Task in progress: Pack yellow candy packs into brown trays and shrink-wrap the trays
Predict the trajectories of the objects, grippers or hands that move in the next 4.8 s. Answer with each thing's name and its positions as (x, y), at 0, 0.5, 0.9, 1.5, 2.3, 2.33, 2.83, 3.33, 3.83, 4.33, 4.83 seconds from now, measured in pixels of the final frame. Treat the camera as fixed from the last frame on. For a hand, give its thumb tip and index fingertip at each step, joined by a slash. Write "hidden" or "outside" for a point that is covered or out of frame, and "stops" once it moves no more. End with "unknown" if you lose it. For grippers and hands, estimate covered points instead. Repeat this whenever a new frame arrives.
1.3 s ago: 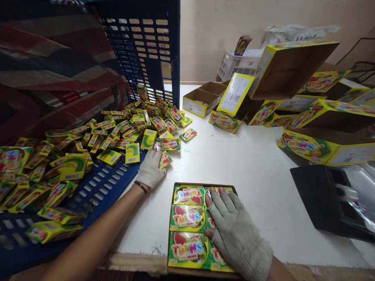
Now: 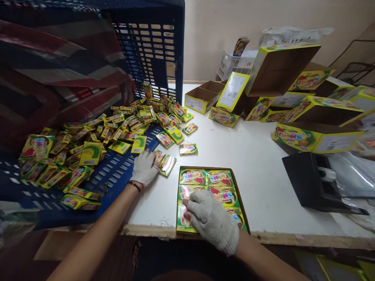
yellow candy pack: (158, 159) (173, 159) (192, 191) stops
yellow candy pack: (168, 165) (168, 165) (169, 165) (196, 160) (188, 175) (188, 174) (190, 174) stops
yellow candy pack: (165, 140) (165, 140) (165, 140) (165, 140) (153, 148) (156, 147) (173, 156) (224, 201) (218, 194) hidden hidden
yellow candy pack: (120, 147) (120, 147) (120, 147) (120, 147) (120, 147) (120, 147) (120, 147) (120, 147) (122, 147) (207, 170) (218, 192)
left hand: (159, 165)/(156, 155) (170, 175)/(162, 158) (171, 174)/(167, 159) (180, 168)/(170, 146) (151, 147)/(153, 149) (154, 147)/(156, 149) (171, 154)/(175, 154) (165, 161)/(163, 158) (132, 147)/(120, 144) (217, 190)/(203, 148) (188, 154)/(188, 146)
right hand: (184, 210)/(186, 213) (186, 167)/(183, 159) (193, 182)/(188, 180) (196, 160)/(192, 147) (188, 175)/(183, 165) (188, 175)/(183, 165) (182, 181)/(184, 162) (223, 197)/(214, 191) (217, 197)/(213, 200) (217, 157)/(195, 166) (220, 181)/(219, 187)

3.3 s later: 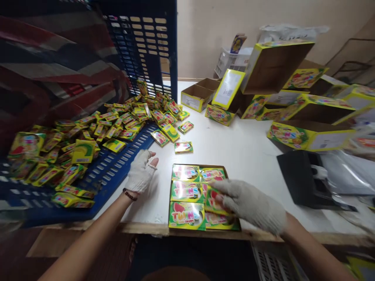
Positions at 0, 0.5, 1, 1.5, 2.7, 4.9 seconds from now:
yellow candy pack: (217, 198) (212, 192) hidden hidden hidden hidden
yellow candy pack: (114, 144) (117, 145) (196, 168) (212, 189) (219, 190) (219, 190)
yellow candy pack: (183, 147) (183, 147) (183, 147) (187, 146) (214, 171) hidden
left hand: (159, 160)/(158, 156) (128, 145)/(115, 143) (207, 188)/(195, 147) (184, 152)/(184, 144) (212, 180)/(215, 170) (201, 178)/(202, 166)
right hand: (215, 195)/(207, 189) (211, 195)/(207, 198) (208, 155)/(187, 164) (214, 180)/(212, 185) (217, 165)/(213, 165) (319, 174)/(335, 182)

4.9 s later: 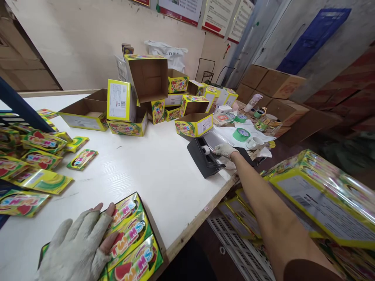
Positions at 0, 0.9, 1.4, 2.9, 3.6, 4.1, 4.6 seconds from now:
clear plastic wrap sheet: (213, 142) (219, 142) (121, 167) outside outside outside outside
left hand: (110, 234)/(113, 212) (111, 233)/(115, 209) outside/(11, 169) (148, 237)/(148, 206) (152, 238)/(147, 207) (152, 238)/(148, 207) (155, 245)/(149, 206)
right hand: (209, 153)/(216, 155) (226, 145)/(225, 146) unknown

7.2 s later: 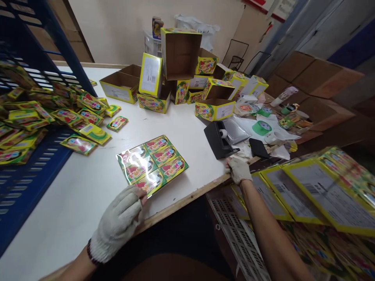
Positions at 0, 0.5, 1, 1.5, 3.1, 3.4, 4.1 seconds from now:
brown tray of candy packs: (152, 166) (152, 166) (153, 165) (153, 163) (162, 155) stops
clear plastic wrap sheet: (151, 166) (151, 166) (152, 165) (151, 162) (160, 153) stops
left hand: (140, 204)/(147, 205) (149, 199)/(154, 194) (159, 188)/(155, 191) (128, 183)/(132, 178) (153, 181)/(157, 179) (153, 181)/(156, 181) (153, 188)/(162, 177)

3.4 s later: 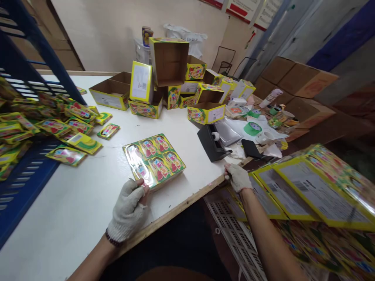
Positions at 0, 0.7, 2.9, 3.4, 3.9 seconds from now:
empty brown tray with yellow sides: (146, 107) (146, 107) (146, 107) (136, 114) hidden
left hand: (145, 190)/(149, 190) (146, 196)/(155, 185) (157, 184)/(159, 180) unknown

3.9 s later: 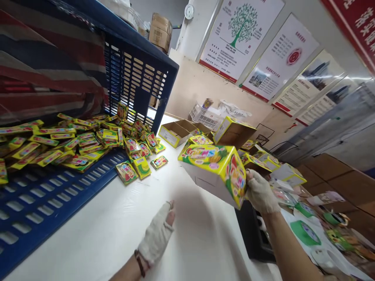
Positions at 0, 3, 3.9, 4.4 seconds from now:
yellow candy pack: hidden hidden (90, 241) (114, 263)
left hand: (173, 214)/(173, 203) (149, 207)/(148, 200) (92, 250)/(94, 231) (111, 264)/(117, 250)

